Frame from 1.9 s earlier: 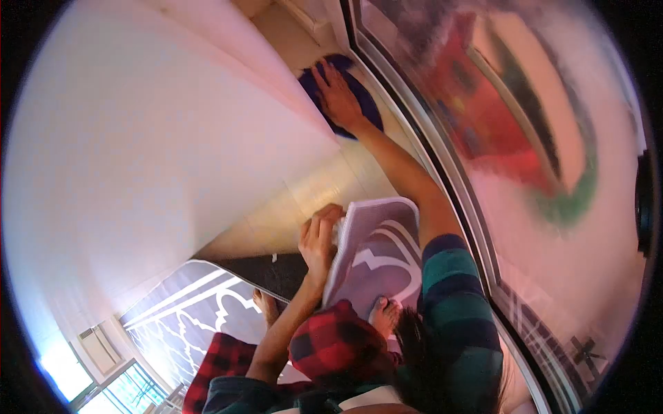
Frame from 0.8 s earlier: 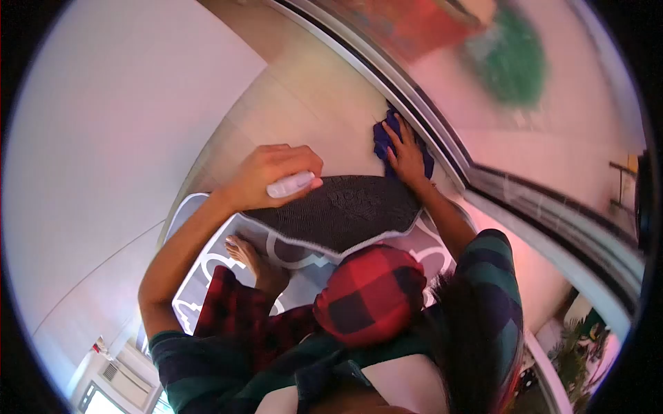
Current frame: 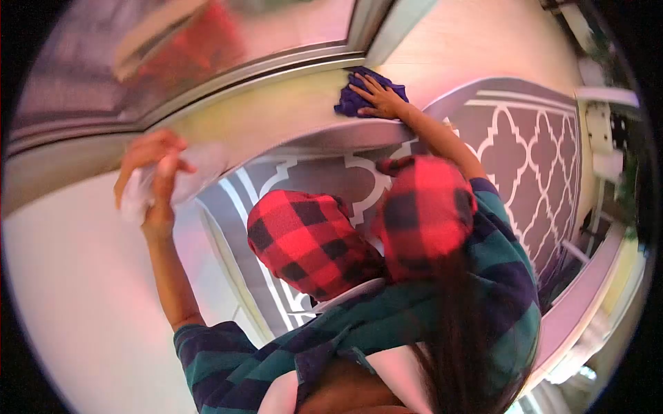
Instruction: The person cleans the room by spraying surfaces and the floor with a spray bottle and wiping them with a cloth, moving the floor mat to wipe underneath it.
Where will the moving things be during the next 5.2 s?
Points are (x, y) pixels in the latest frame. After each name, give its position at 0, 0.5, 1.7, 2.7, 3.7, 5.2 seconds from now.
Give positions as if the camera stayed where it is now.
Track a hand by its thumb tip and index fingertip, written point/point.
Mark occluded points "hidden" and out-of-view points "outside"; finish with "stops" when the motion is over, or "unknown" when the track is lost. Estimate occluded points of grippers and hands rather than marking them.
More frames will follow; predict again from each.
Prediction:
dark blue cloth: (369, 94) (437, 36) (424, 39) (414, 33) (399, 90) (442, 76)
clear spray bottle with white trigger: (171, 181) (402, 43) (438, 92) (374, 98) (462, 148) (452, 120)
gray floor mat with white pattern: (373, 191) (373, 191) (373, 191) (393, 171) (408, 205) (462, 158)
left hand: (166, 159)/(169, 149) (435, 44)/(390, 52) (442, 75)/(436, 60) (396, 81)/(397, 67) (455, 143)/(459, 132) (441, 112)/(440, 104)
right hand: (359, 114)/(349, 87) (425, 37)/(429, 19) (423, 53)/(412, 39) (421, 48)/(413, 25) (408, 109)/(393, 91) (448, 83)/(436, 68)

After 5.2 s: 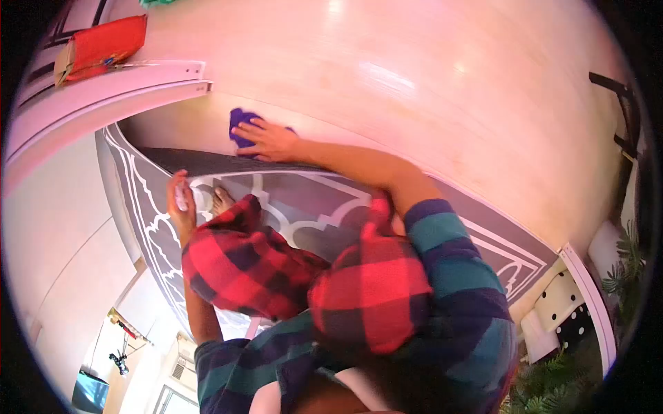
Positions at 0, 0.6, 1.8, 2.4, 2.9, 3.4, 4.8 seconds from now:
dark blue cloth: (253, 131) (554, 192) (545, 147) (494, 169) (562, 223) (543, 71) (575, 157)
clear spray bottle with white trigger: (195, 197) (198, 150) (428, 65) (599, 167) (564, 173) (575, 187) (577, 166)
gray floor mat with white pattern: (311, 212) (495, 257) stops
left hand: (185, 185)/(184, 178) (154, 112)/(141, 95) (423, 40)/(427, 19) (615, 148)/(615, 120) (556, 182)/(572, 167) (562, 182)/(594, 151) (575, 182)/(578, 164)
right hand: (263, 141)/(248, 120) (550, 182)/(556, 184) (553, 133)/(560, 124) (487, 171)/(488, 157) (555, 217)/(567, 211) (541, 65)/(538, 62) (565, 157)/(574, 153)

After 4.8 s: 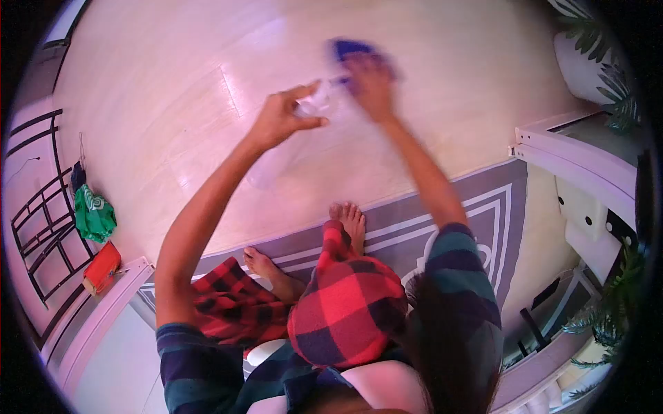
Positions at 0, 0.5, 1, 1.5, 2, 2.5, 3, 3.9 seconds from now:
dark blue cloth: (360, 62) (449, 73) (374, 121) (395, 138) (445, 134) (494, 98) (497, 97) (536, 19)
clear spray bottle with white trigger: (309, 102) (250, 136) (126, 277) (137, 244) (133, 196) (513, 70) (537, 66) outside
left hand: (323, 123)/(319, 90) (252, 154)/(246, 118) (94, 260)/(70, 248) (108, 231)/(107, 223) (118, 173)/(96, 146) (519, 90)/(520, 66) (542, 82)/(542, 61) outside
right hand: (347, 83)/(349, 63) (438, 68)/(449, 58) (363, 156)/(363, 127) (394, 169)/(388, 139) (421, 145)/(441, 118) (470, 87)/(498, 83) (475, 83)/(500, 81) outside/(535, 6)

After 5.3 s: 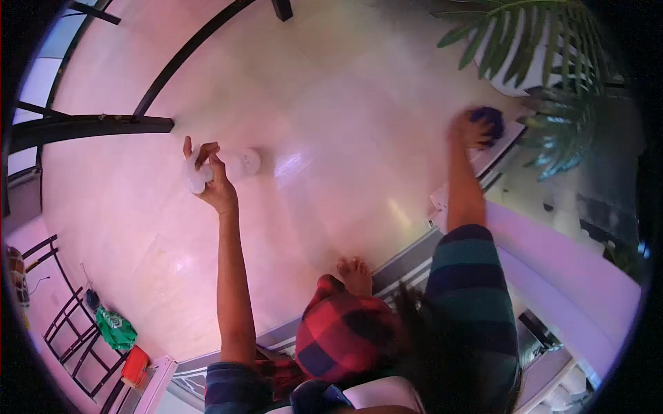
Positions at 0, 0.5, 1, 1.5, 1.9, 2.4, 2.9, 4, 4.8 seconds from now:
dark blue cloth: (484, 126) (462, 132) (421, 80) (206, 223) (337, 73) (299, 84) (226, 168) (234, 155) (148, 283)
clear spray bottle with white trigger: (225, 168) (173, 238) (166, 360) (193, 384) (208, 400) (200, 395) (195, 387) (191, 375) (237, 379)
left hand: (214, 151)/(217, 147) (169, 222)/(172, 219) (149, 356)/(149, 351) (175, 387)/(163, 383) (188, 403)/(178, 402) (182, 401)/(173, 398) (177, 391)/(165, 389) (174, 378)/(165, 375) (262, 336)/(256, 331)
right hand: (471, 109)/(489, 117) (435, 122)/(455, 118) (395, 67)/(416, 59) (216, 232)/(202, 227) (314, 76)/(321, 61) (291, 88)/(288, 73) (229, 177)/(211, 169) (237, 160)/(217, 147) (161, 301)/(151, 293)

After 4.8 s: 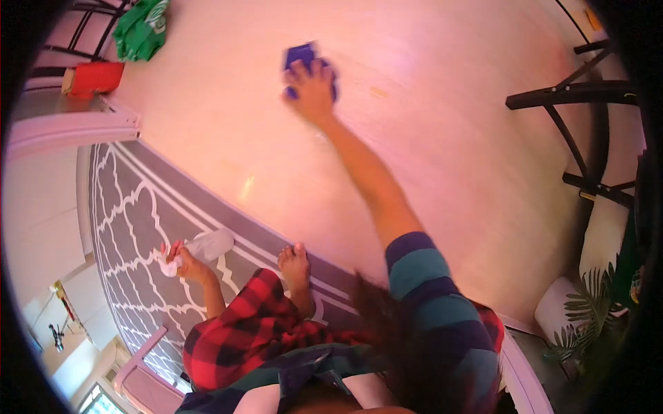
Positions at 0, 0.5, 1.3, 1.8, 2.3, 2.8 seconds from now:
dark blue cloth: (309, 70) (501, 245) (477, 274) (366, 48) (360, 169) (334, 118)
left hand: (302, 253)/(299, 242) (180, 241)/(162, 235) (187, 243)/(172, 235) (233, 249)/(219, 242) (198, 248)/(193, 241) (206, 244)/(196, 238)
right hand: (283, 95)/(287, 75) (492, 239)/(504, 233) (473, 265)/(485, 267) (339, 60)/(358, 40) (357, 179)/(351, 162) (336, 128)/(328, 114)

